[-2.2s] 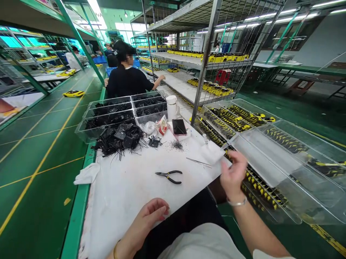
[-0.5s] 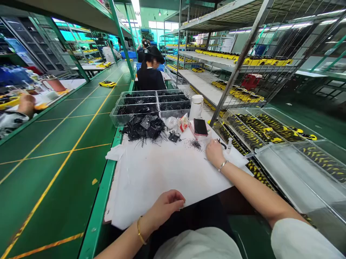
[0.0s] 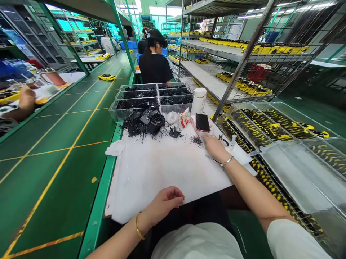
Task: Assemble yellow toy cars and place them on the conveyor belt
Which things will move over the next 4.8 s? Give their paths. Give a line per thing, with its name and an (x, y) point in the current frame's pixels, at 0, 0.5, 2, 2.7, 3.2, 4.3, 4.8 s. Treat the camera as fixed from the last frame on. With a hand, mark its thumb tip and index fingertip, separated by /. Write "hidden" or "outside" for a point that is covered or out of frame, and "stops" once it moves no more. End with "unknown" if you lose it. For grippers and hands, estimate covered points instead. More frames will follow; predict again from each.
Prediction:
crumpled white tissue: (115, 149) (115, 149) (108, 178) (110, 181) (107, 163) (97, 163) (116, 135)
left hand: (185, 198)/(183, 200) (184, 198)/(182, 199) (110, 186)/(113, 185) (111, 186)/(114, 186) (106, 166)/(110, 167) (96, 163)/(96, 164) (115, 131)/(114, 132)
right hand: (207, 141)/(203, 140) (195, 153)/(198, 144) (175, 178)/(175, 165) stops

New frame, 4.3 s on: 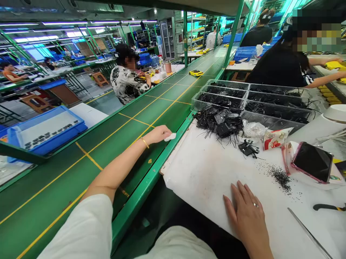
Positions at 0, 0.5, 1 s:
crumpled white tissue: (170, 137) (187, 122) (192, 124)
left hand: (170, 136)/(170, 137) (189, 119)/(187, 120) (194, 119)/(191, 119)

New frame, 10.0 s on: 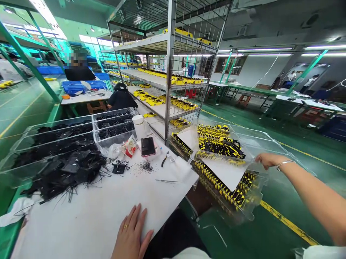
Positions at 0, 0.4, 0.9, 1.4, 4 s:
clear plastic divided tray: hidden (266, 152) (230, 141) (215, 148) (191, 139)
white foam sheet: (222, 167) (217, 165) (213, 159) (210, 136) hidden
left hand: (150, 229)/(146, 210) (149, 229)/(146, 210) (150, 230)/(146, 211) (151, 231)/(146, 211) (132, 253)/(129, 224)

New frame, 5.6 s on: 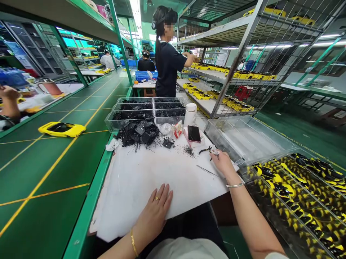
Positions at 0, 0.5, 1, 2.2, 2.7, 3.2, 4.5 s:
clear glue syringe: (215, 153) (206, 158) (191, 166) hidden hidden (197, 168) (202, 172)
yellow toy car shell: (62, 129) (62, 129) (62, 129) (62, 129) (57, 132) (53, 163) (159, 203)
left hand: (156, 216)/(172, 191) (167, 215)/(172, 189) (164, 197)/(165, 192) (88, 149)/(79, 144) (82, 136)/(64, 136) (75, 166)/(63, 176) (170, 155)/(168, 166)

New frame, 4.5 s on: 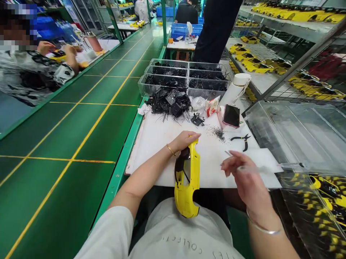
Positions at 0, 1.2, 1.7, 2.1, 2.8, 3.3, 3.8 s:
clear glue syringe: (243, 165) (232, 151) (228, 155) (281, 154) (272, 148) stops
yellow toy car shell: (187, 178) (190, 174) (190, 174) (191, 174) (199, 174) (204, 160) (205, 150)
metal tweezers: (238, 163) (238, 163) (238, 163) (238, 163) (232, 159) (244, 154) (250, 154)
right hand: (231, 169)/(226, 155) (250, 140)/(224, 159) (243, 143)/(217, 160) (304, 152)/(264, 152) (246, 170)/(239, 162) (236, 146)/(233, 147) (238, 145)/(238, 144)

